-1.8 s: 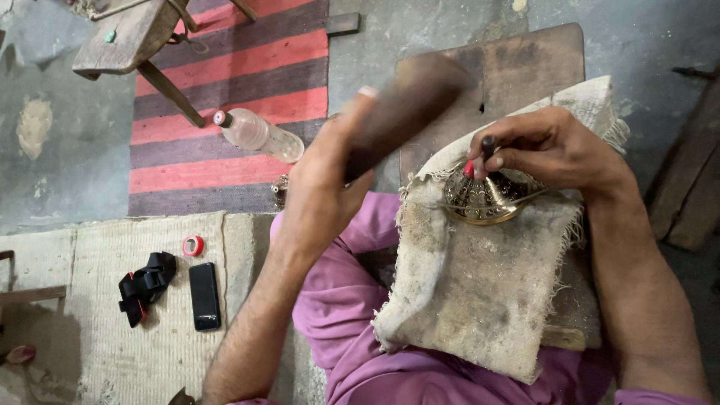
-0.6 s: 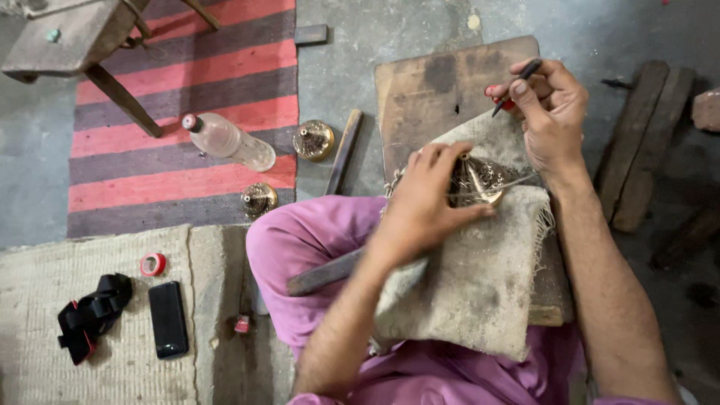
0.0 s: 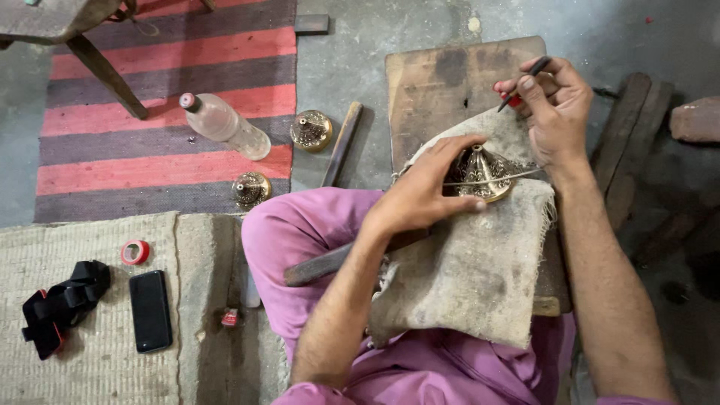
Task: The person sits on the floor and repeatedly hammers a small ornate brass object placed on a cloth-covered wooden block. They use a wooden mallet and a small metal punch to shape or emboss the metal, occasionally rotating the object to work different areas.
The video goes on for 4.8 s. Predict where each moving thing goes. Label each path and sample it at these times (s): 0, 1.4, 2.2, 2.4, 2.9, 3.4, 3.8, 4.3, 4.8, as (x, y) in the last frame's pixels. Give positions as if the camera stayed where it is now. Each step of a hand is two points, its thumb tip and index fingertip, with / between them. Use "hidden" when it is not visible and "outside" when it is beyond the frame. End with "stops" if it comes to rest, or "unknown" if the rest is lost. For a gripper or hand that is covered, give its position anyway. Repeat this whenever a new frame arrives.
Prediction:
dark wooden mallet: (351, 258) (372, 131) (380, 117) (387, 110) (386, 120) (378, 132) (386, 124) (380, 133) (387, 131)
small metal punch: (523, 84) (471, 133) (471, 133) (472, 131) (474, 130) (476, 133) stops
left hand: (484, 209)/(483, 134) (371, 163)/(368, 105) (358, 138)/(384, 82) (365, 146)/(377, 77) (360, 147)/(384, 90) (365, 157)/(383, 94) (361, 154)/(382, 94) (363, 152)/(386, 91) (366, 154)/(389, 95)
right hand: (519, 65)/(520, 56) (469, 135)/(468, 115) (473, 136)/(473, 121) (471, 133)/(470, 115) (470, 136)/(470, 123) (474, 136)/(472, 119) (473, 138)/(469, 120) (477, 141)/(469, 122) (479, 143)/(471, 124)

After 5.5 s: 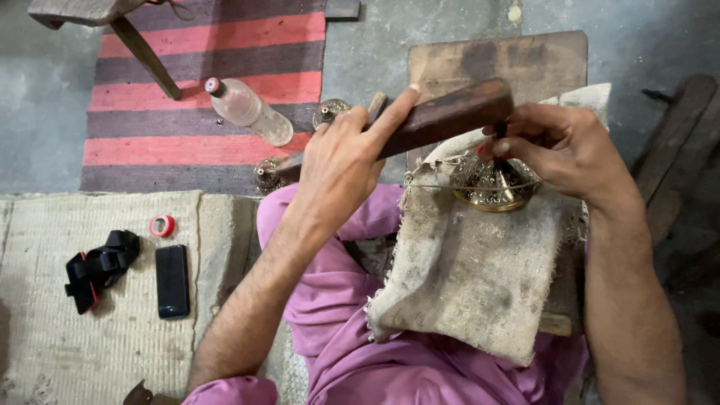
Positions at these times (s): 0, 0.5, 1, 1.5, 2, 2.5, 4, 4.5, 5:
dark wooden mallet: (401, 130) (410, 117) (411, 113) (403, 122) (388, 145) (365, 246) (348, 253) (354, 241) (376, 139)
small metal punch: (499, 142) (501, 140) (502, 140) (504, 142) (561, 102) (574, 86) (505, 135) (492, 139) (492, 136)
left hand: (378, 155)/(405, 90) (385, 148)/(406, 81) (383, 147)/(409, 83) (380, 130)/(418, 74) (369, 180)/(387, 119) (428, 218)/(411, 159) (462, 210)/(446, 147) (366, 263)/(367, 233) (384, 169)/(375, 114)
right hand: (500, 150)/(492, 134) (504, 154)/(492, 134) (507, 150)/(493, 136) (508, 150)/(495, 137) (555, 101)/(547, 96) (576, 68)/(577, 63) (497, 142)/(497, 119) (485, 140)/(489, 124) (490, 139)/(491, 118)

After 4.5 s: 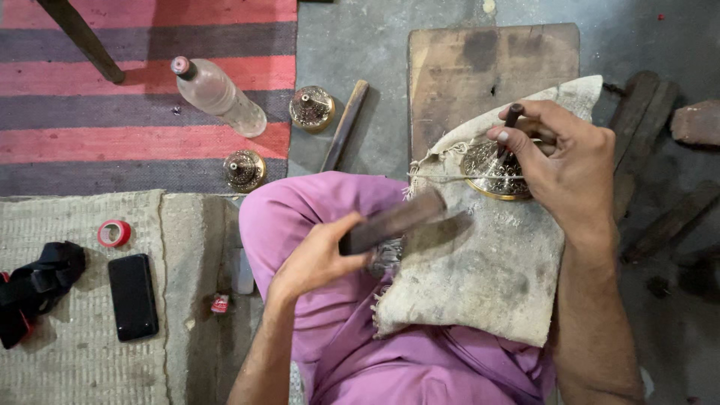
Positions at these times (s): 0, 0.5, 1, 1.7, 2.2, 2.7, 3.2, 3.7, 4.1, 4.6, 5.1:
dark wooden mallet: (366, 236) (407, 127) (398, 121) (417, 103) (419, 106) (423, 105) (428, 102) (432, 100) (427, 118) stops
left hand: (373, 258)/(370, 226) (399, 159)/(394, 100) (377, 135)/(419, 68) (391, 143)/(410, 61) (393, 143)/(412, 65) (397, 144)/(414, 65) (399, 137)/(421, 59) (403, 136)/(430, 57) (393, 141)/(434, 69) (398, 145)/(435, 71) (392, 144)/(436, 73)

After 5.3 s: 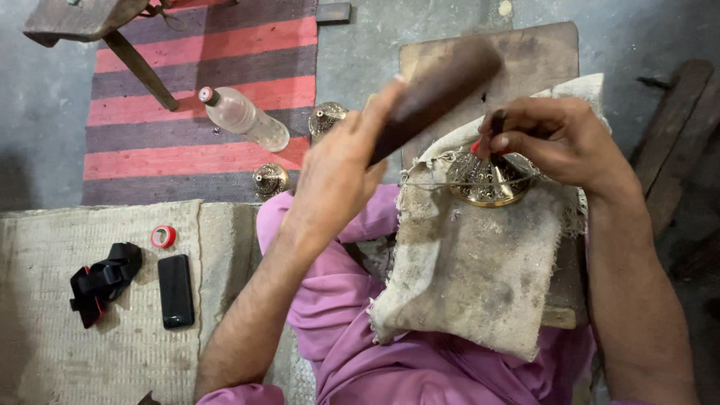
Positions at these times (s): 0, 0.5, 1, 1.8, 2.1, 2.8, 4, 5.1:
dark wooden mallet: (399, 124) (409, 118) (410, 111) (409, 119) (406, 113) (361, 234) (354, 256) (363, 199)
small metal punch: (496, 135) (495, 134) (497, 133) (496, 136) (501, 133) (563, 71) (553, 74) (485, 135)
left hand: (376, 154)/(398, 87) (381, 146)/(409, 83) (379, 144)/(403, 81) (386, 138)/(417, 74) (375, 130)/(414, 70) (358, 255)/(375, 205) (499, 212)/(500, 134) (380, 222)/(367, 188)
right hand: (497, 146)/(487, 133) (500, 148)/(489, 135) (501, 146)/(485, 131) (502, 144)/(487, 133) (505, 144)/(486, 132) (567, 61)/(564, 56) (550, 58)/(554, 44) (478, 139)/(479, 117)

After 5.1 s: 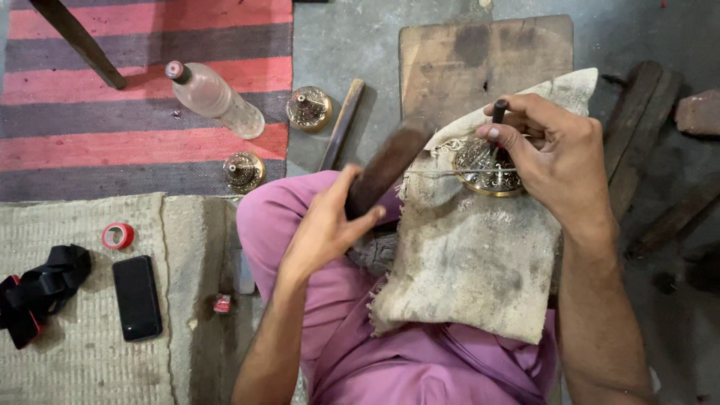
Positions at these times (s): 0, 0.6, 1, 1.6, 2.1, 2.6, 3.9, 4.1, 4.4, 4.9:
dark wooden mallet: (369, 189) (392, 114) (404, 100) (406, 104) (407, 104) (401, 104) (392, 116) (403, 94) (402, 116) (403, 110)
left hand: (381, 213)/(367, 177) (373, 131)/(411, 65) (382, 135)/(399, 54) (381, 131)/(400, 57) (385, 133)/(401, 62) (385, 132)/(397, 63) (378, 136)/(404, 72) (388, 134)/(402, 59) (384, 131)/(414, 59) (391, 127)/(420, 51)

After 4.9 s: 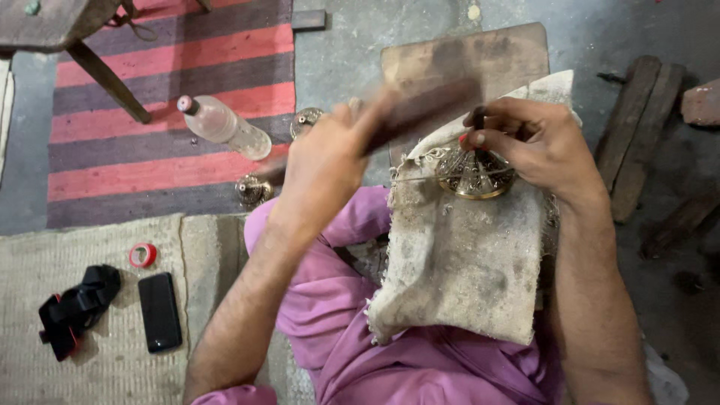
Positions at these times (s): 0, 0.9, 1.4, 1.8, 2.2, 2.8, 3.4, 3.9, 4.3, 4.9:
dark wooden mallet: (377, 126) (389, 118) (389, 102) (361, 184) (360, 246) (353, 256) stops
small metal punch: (478, 128) (483, 125) (480, 130) (540, 102) (505, 115) (481, 137) (498, 134) (511, 130) (511, 129) (505, 128)
ornate brass cone: (475, 170) (475, 170) (475, 170) (475, 170) (468, 161) (434, 129) (296, 124) (307, 125) stops
ornate brass cone: (253, 191) (253, 191) (253, 191) (253, 191) (253, 191) (253, 191) (253, 191) (251, 188) (252, 186) (249, 163)
left hand: (368, 143)/(379, 74) (373, 150)/(378, 76) (373, 135)/(388, 66) (356, 214)/(365, 158) (370, 270)/(377, 217) (437, 181)/(400, 88) (310, 99)/(265, 83) (257, 170)/(236, 168) (267, 174)/(229, 159) (259, 156)/(227, 139)
right hand: (475, 140)/(470, 123) (483, 136)/(473, 123) (479, 142)/(472, 127) (535, 86)/(527, 87) (462, 137)/(508, 124) (418, 177)/(458, 104) (479, 128)/(493, 137) (492, 120)/(504, 130) (491, 115)/(506, 132) (487, 117)/(499, 134)

